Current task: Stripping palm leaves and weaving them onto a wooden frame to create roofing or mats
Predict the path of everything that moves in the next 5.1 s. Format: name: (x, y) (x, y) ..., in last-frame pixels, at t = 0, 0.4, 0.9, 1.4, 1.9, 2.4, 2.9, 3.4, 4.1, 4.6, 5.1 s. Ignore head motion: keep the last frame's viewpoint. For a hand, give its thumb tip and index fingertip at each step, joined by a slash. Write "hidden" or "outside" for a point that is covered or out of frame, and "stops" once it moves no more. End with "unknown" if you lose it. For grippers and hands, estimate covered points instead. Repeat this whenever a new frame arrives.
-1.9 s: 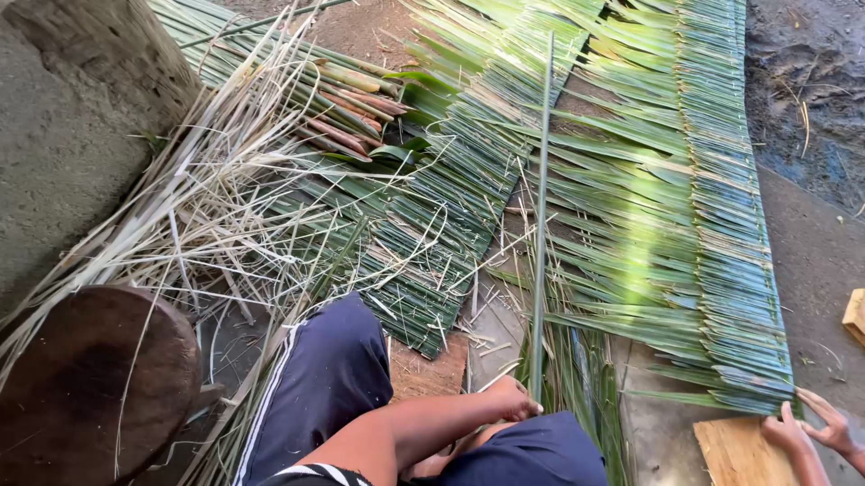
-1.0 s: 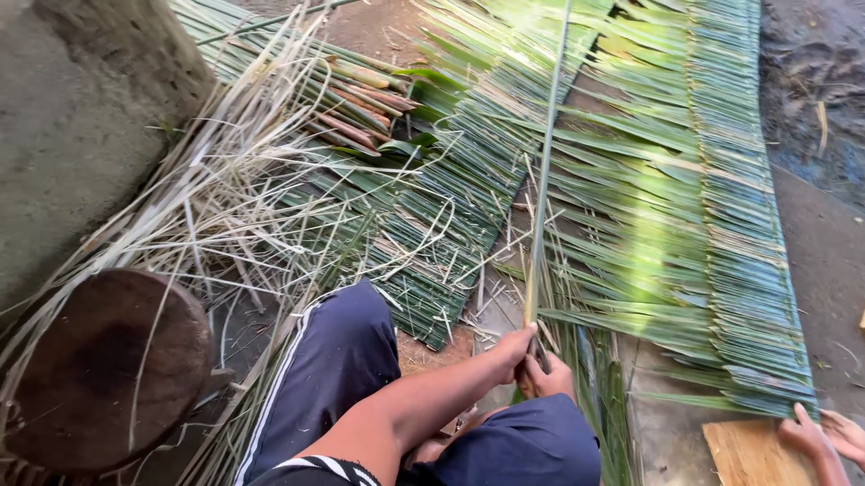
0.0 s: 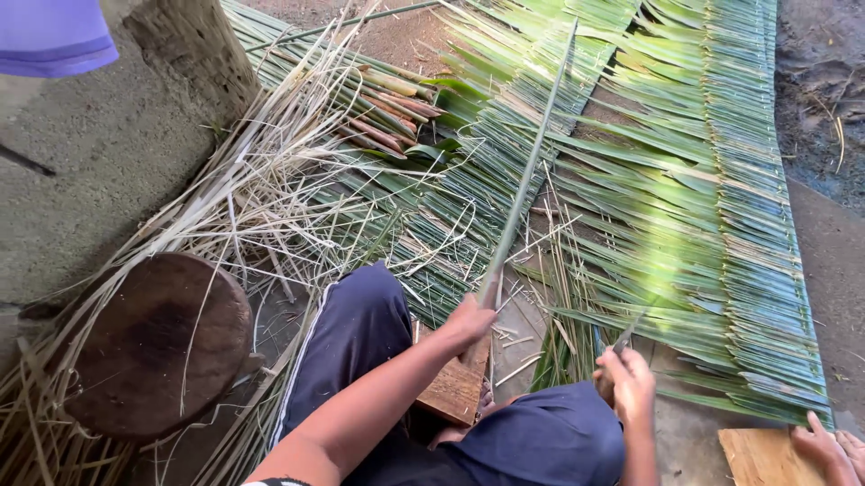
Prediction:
long green palm stalk: (527, 182) (480, 186) (453, 185) (454, 199) (475, 177) (477, 175) (477, 173) (482, 165) stops
small knife with wooden handle: (618, 351) (581, 256) (463, 215) (436, 243) (435, 240) (411, 250) (425, 244) (416, 240) (351, 232) (460, 223) (443, 233)
narrow dark brown husk strip: hidden hidden hidden hidden hidden hidden (449, 226) (446, 224) (337, 218) (266, 303) (266, 303)
left hand: (498, 323)/(487, 310) (448, 295)/(448, 283) (354, 277)/(383, 280) (339, 299)/(345, 312) (373, 271)/(395, 286) (374, 270)/(378, 272) (372, 276)/(378, 274) (358, 281)/(367, 305) (355, 282)/(358, 303) (359, 281)/(372, 308) (354, 273)/(371, 307)
right hand: (617, 349)/(616, 354) (587, 254)/(569, 275) (464, 215)/(460, 232) (438, 244)/(439, 256) (437, 243)/(438, 249) (410, 254)/(415, 260) (419, 244)/(434, 262) (409, 245)/(432, 268) (332, 250)/(372, 243) (453, 226)/(467, 244) (436, 226)/(447, 243)

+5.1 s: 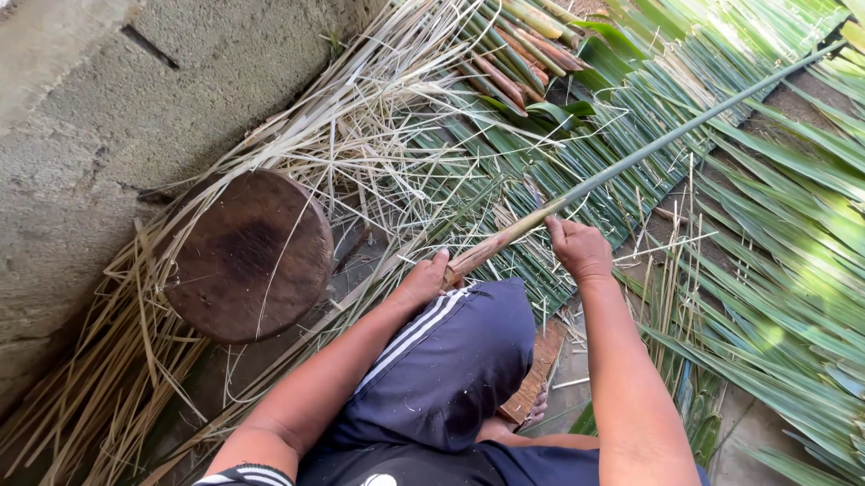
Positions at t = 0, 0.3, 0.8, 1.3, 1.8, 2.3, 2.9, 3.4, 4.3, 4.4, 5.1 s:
long green palm stalk: (635, 158) (640, 156) (640, 153) (631, 163) (631, 174) (636, 169) (637, 173) (634, 173) (637, 170) (637, 169) (632, 179)
small knife with wooden handle: (556, 227) (542, 243) (550, 230) (533, 168) (588, 225) (536, 233) (544, 252) (496, 197) (523, 253) (523, 252) (527, 265)
long green-brown husk piece: hidden (517, 234) (536, 224) (530, 135) (292, 109) stops
small reddish-brown husk scrap: hidden hidden hidden hidden hidden hidden (570, 220) (497, 174) (354, 195) stops
left hand: (448, 248)/(455, 288) (452, 250)/(456, 290) (447, 256)/(452, 280) (453, 270)/(448, 266) (461, 281)/(449, 261) (464, 279)/(446, 252) (469, 285)/(458, 262) (459, 283)/(448, 261) (464, 285)/(451, 270) (465, 287)/(452, 271) (443, 263)/(437, 249)
right hand: (551, 219)/(555, 238) (534, 226)/(533, 255) (548, 205)/(536, 249) (502, 172)/(535, 210) (583, 233)/(589, 246) (539, 237)/(546, 247) (544, 230)/(538, 267) (475, 216)/(511, 224) (522, 255)/(529, 268) (521, 256)/(528, 273) (529, 274)/(527, 288)

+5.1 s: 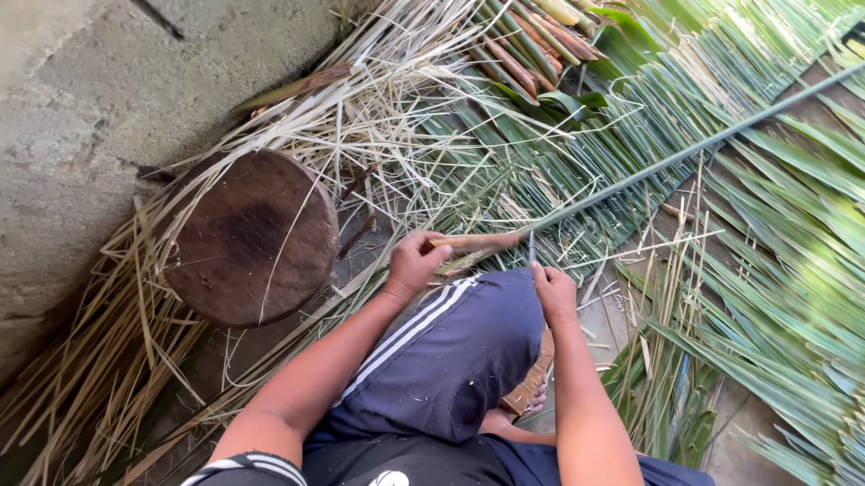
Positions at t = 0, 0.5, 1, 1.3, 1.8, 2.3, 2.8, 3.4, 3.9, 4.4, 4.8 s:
long green palm stalk: (646, 173) (664, 168) (663, 168) (659, 178) (590, 226) (503, 251) (506, 205) (504, 217) (453, 254) (429, 268) (409, 279)
small knife with wooden handle: (532, 257) (546, 283) (533, 287) (535, 286) (533, 294) (528, 296) stops
orange-brown husk piece: (476, 242) (382, 67) stops
left hand: (451, 251)/(445, 237) (454, 243)/(456, 231) (453, 278)/(447, 266) (448, 272)/(444, 272) (336, 352)/(342, 341) (245, 403)/(242, 391) (383, 299)/(376, 282) (375, 314)/(369, 295) (299, 377)/(302, 359) unknown
right hand: (534, 266)/(532, 279) (545, 286)/(535, 299) (532, 291)/(523, 303) (533, 293)/(525, 305) (534, 296)/(533, 320) (527, 299)/(519, 314) (534, 308)/(526, 321) (534, 304)/(530, 322) (532, 303)/(525, 319) (528, 308)/(521, 321) (526, 308)/(523, 318)

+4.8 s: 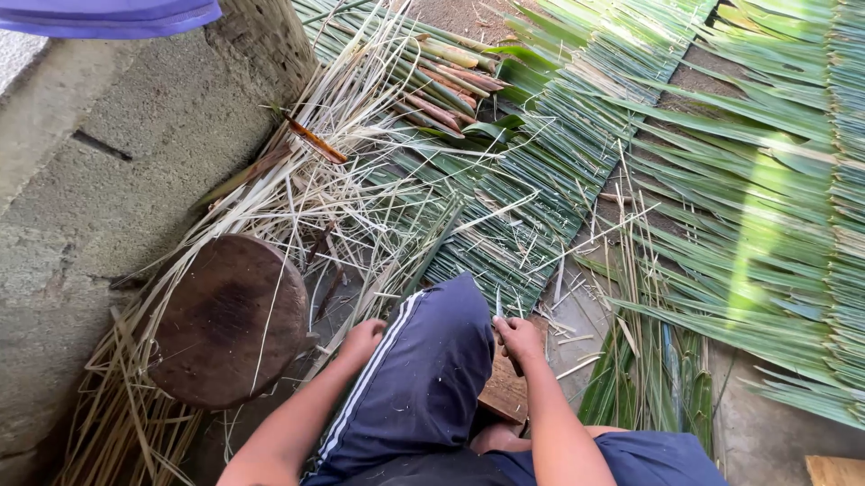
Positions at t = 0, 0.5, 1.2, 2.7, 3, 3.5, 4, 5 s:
long green palm stalk: (385, 321) (407, 289) (406, 279) (481, 227) (482, 225) (483, 227) (474, 247) (456, 303)
small knife with wooden handle: (499, 312) (503, 317) (516, 317) (517, 203) (533, 234) (534, 224) (643, 255) (528, 248)
left hand: (381, 336)/(387, 327) (412, 294)/(405, 284) (408, 293)/(405, 274) (494, 237)/(484, 230) (492, 238)/(484, 231) (493, 241)/(485, 234) (483, 258)/(473, 261) (444, 336)/(452, 329)
right hand: (497, 320)/(497, 330) (494, 332)/(501, 325) (506, 324)/(510, 321) (517, 207)/(513, 218) (519, 207)/(515, 225) (522, 213)/(525, 208) (632, 216)/(638, 223) (495, 263)/(518, 276)

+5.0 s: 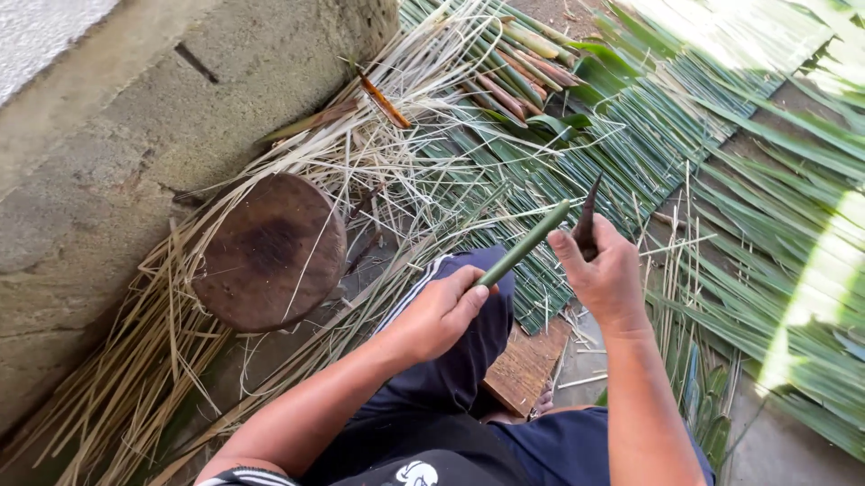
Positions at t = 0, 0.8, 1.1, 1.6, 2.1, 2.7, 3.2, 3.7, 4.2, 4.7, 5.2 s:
small knife with wooden handle: (585, 227) (576, 208) stops
left hand: (485, 292)/(492, 289) (484, 289)/(492, 287) (484, 288)/(492, 288) (486, 292)/(488, 282) (487, 295)/(491, 280) (491, 294)/(494, 265) stops
right hand: (549, 234)/(568, 253) (538, 217)/(560, 231) (540, 214)/(560, 232) (539, 212)/(556, 229) (538, 206)/(547, 229) (540, 203)/(544, 232) (533, 203)/(545, 232) (535, 202)/(545, 233) (549, 208)/(553, 233) (550, 211)/(551, 238) (521, 221)/(559, 241)

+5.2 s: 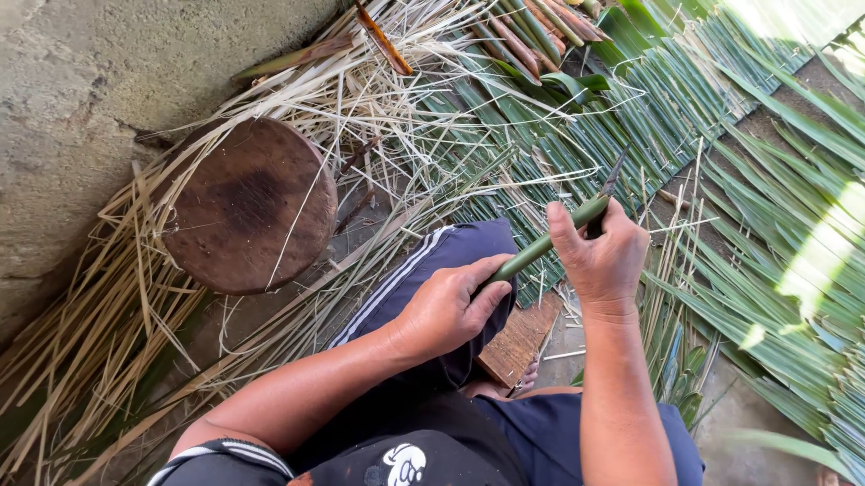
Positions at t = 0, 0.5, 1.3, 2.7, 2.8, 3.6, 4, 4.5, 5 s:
long green palm stalk: (522, 259) (522, 263) (519, 262) (573, 235) (571, 238) (594, 241) (610, 216) (629, 207) (623, 193)
small knife with wooden handle: (604, 197) (595, 198) (582, 209) (613, 209) (606, 210) (722, 157) (645, 190) (604, 216) (562, 229)
left hand: (506, 288)/(513, 257) (504, 288)/(516, 264) (501, 286)/(511, 263) (469, 309)/(486, 299) (471, 311)/(488, 300) (446, 339)/(457, 352) (448, 320)/(451, 347) stops
right hand: (545, 205)/(583, 231) (554, 209)/(586, 235) (554, 225)/(573, 247) (597, 207)/(596, 235) (577, 224)/(577, 246) (718, 169)/(646, 215) (645, 188)/(600, 246) (571, 234)/(584, 253) (516, 261)/(556, 263)

